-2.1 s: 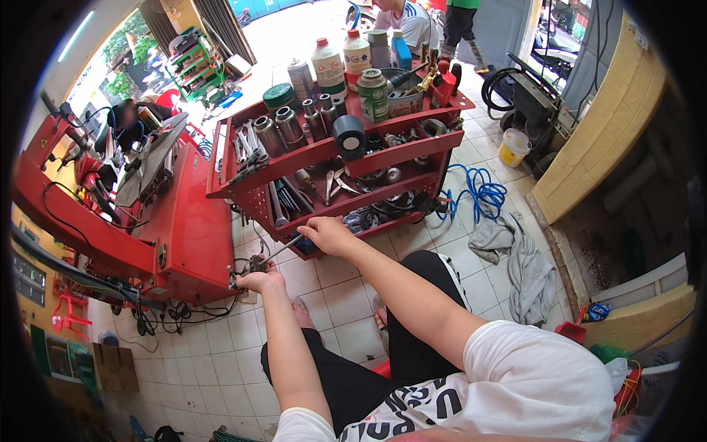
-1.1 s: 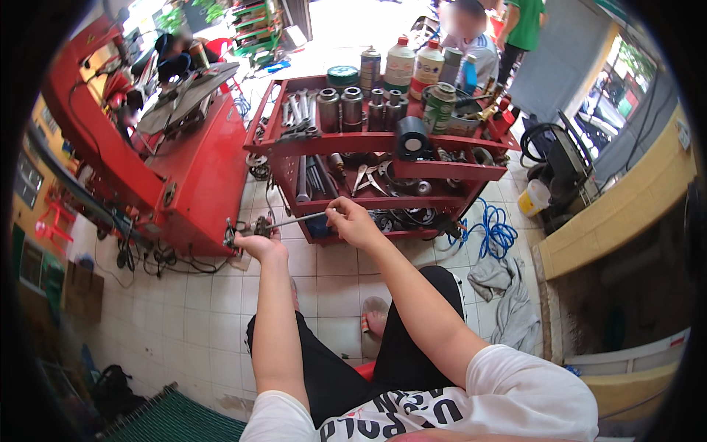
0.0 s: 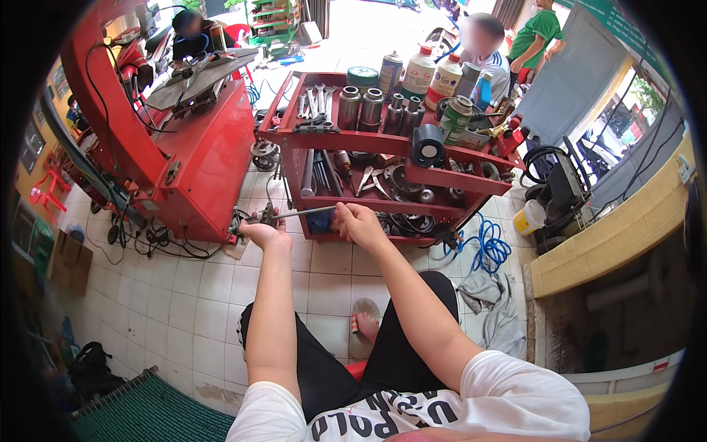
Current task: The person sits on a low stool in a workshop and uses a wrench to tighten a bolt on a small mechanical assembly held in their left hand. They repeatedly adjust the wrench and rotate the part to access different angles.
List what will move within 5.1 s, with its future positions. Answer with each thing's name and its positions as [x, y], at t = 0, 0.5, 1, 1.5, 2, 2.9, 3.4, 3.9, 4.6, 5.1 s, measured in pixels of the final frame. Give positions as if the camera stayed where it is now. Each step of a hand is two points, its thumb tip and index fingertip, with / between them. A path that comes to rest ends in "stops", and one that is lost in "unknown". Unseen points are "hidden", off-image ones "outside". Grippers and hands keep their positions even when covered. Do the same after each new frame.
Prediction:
right hand: [338, 206]/[342, 222] [341, 208]/[339, 215] [342, 205]/[340, 218] [339, 212]/[338, 210] [340, 207]/[341, 219] [340, 207]/[342, 216] [341, 210]/[340, 209] [341, 205]/[340, 210] [337, 208]/[339, 206] [342, 206]/[342, 217]

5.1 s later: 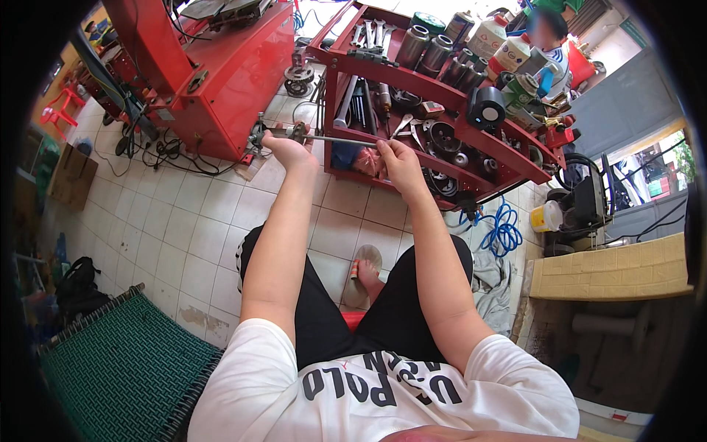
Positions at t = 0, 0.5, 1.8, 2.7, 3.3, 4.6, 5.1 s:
L-shaped metal socket wrench: [344, 140] [344, 139] [345, 147] [357, 145] [367, 139] [354, 152] [350, 154]
small metal mechanical assembly: [283, 133] [281, 135] [281, 138] [323, 146] [328, 150] [319, 140] [318, 140]
left hand: [265, 133]/[283, 125] [263, 134]/[282, 129] [261, 136]/[282, 131] [310, 132]/[336, 135] [317, 134]/[337, 145] [306, 127]/[330, 134] [305, 125]/[329, 133]
right hand: [380, 142]/[377, 154] [382, 138]/[378, 150] [375, 155]/[370, 145] [350, 157]/[350, 149] [371, 147]/[374, 143] [354, 164]/[357, 157] [351, 163]/[355, 158]

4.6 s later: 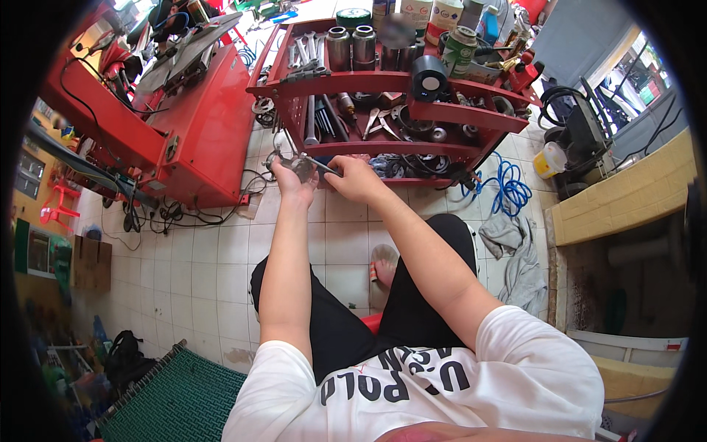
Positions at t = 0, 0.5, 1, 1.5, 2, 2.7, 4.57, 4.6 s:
left hand: [276, 158]/[301, 156] [275, 157]/[299, 156] [273, 155]/[294, 154] [273, 155]/[295, 153] [274, 154]/[294, 150] [273, 153]/[296, 144] [267, 149]/[290, 145] [267, 150]/[290, 146]

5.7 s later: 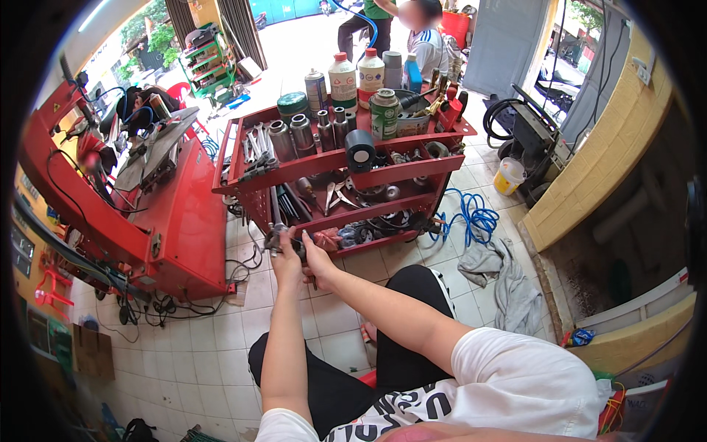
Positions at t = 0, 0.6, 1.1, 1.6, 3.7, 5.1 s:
L-shaped metal socket wrench: [309, 274] [315, 276] [309, 262] [314, 260] [315, 257] [305, 282]
small metal mechanical assembly: [285, 241] [310, 240] [312, 230] [317, 225] [316, 219] [284, 277]
left hand: [284, 231]/[292, 231] [329, 247]/[312, 239] [297, 239]/[283, 225] [344, 324]/[361, 312] unknown
right hand: [303, 236]/[295, 251] [314, 231]/[299, 242] [321, 220]/[306, 234] [325, 219]/[312, 230] [331, 214]/[315, 228] [295, 266]/[296, 284]

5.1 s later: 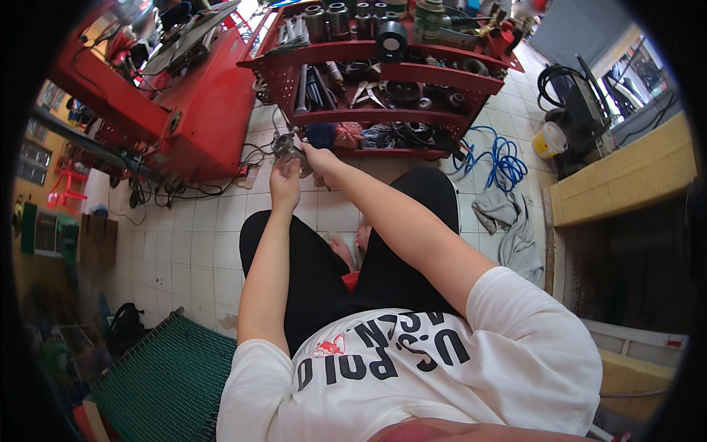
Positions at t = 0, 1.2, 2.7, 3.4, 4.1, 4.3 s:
L-shaped metal socket wrench: [308, 162] [309, 132] [302, 145] stops
small metal mechanical assembly: [288, 154] [291, 169] [292, 177] stops
left hand: [296, 160]/[292, 154] [280, 166]/[303, 160] [292, 164]/[303, 173] stops
right hand: [303, 144]/[299, 163] [300, 143]/[303, 148] [298, 152]/[309, 164] [295, 151]/[304, 165] [295, 154]/[301, 162] [296, 153]/[300, 159]

